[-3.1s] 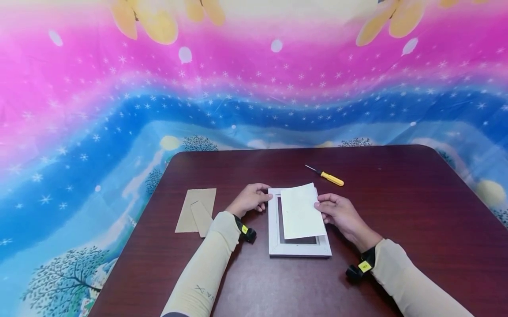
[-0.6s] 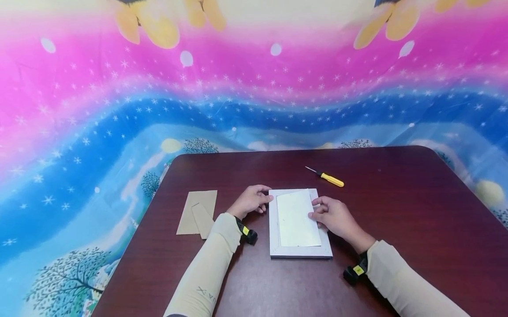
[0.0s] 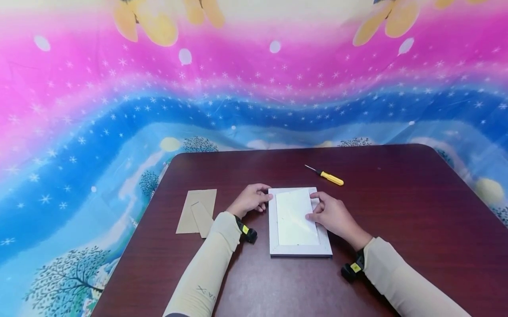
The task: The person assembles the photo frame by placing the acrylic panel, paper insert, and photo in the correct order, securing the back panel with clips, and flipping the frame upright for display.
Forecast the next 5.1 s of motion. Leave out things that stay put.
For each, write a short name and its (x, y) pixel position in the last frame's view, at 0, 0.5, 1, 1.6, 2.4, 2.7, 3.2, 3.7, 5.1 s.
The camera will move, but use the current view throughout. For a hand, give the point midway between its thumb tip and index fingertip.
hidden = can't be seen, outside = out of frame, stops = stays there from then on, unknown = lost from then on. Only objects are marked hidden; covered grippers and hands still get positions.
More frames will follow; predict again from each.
right hand: (311, 207) (311, 205) (312, 206) (310, 207) (311, 208) (312, 208) (311, 207) (311, 204) (318, 180)

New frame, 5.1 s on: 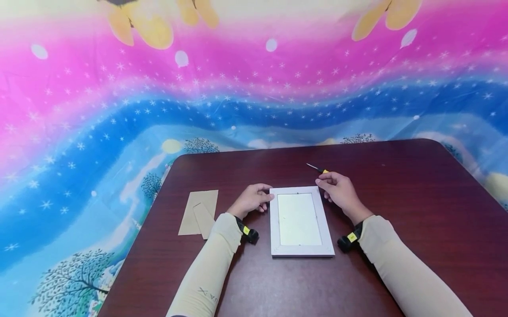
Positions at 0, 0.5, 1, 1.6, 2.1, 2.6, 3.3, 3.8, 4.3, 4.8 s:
left hand: (277, 194) (277, 193) (276, 194) (276, 193) (275, 193) (267, 195) (236, 196) (216, 199) (205, 197) (204, 212)

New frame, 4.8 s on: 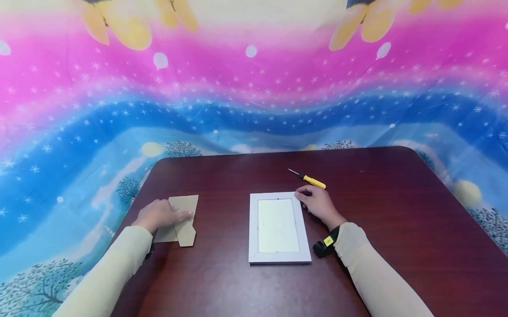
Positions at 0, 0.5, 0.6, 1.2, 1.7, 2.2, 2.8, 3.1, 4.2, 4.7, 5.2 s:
brown backing board with stand: (177, 218) (178, 219) (177, 218) (174, 218) (173, 216) (172, 216) (169, 216) (170, 217) (175, 216) (179, 212) (187, 205)
left hand: (181, 218) (182, 223) (182, 223) (176, 218) (174, 214) (172, 208) (162, 204) (161, 207) (163, 211) (166, 209) (174, 202)

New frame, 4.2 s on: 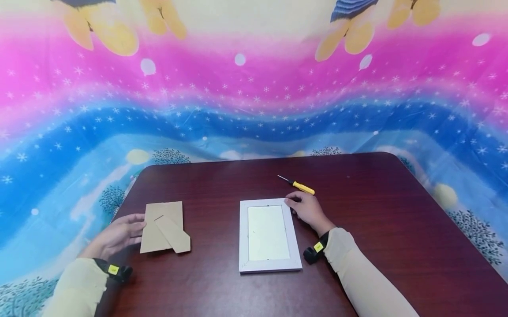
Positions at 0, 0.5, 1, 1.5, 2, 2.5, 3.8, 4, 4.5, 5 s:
brown backing board with stand: (163, 226) (167, 222) (175, 215) (187, 209) (202, 208) (211, 211) (233, 216) (235, 217) (243, 220) (251, 222)
left hand: (150, 221) (153, 219) (162, 211) (173, 205) (188, 204) (197, 205) (219, 210) (222, 211) (230, 215) (238, 215)

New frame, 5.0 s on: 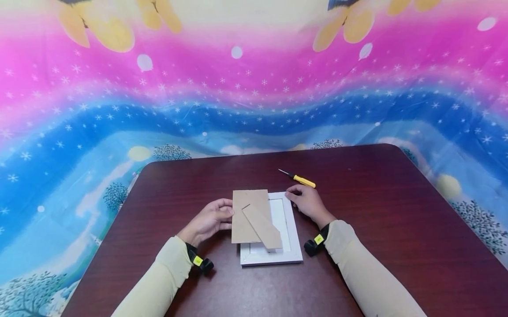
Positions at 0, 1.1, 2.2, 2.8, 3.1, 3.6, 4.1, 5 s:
brown backing board with stand: (252, 216) (263, 220) (266, 224) stops
left hand: (238, 210) (248, 214) (253, 216) stops

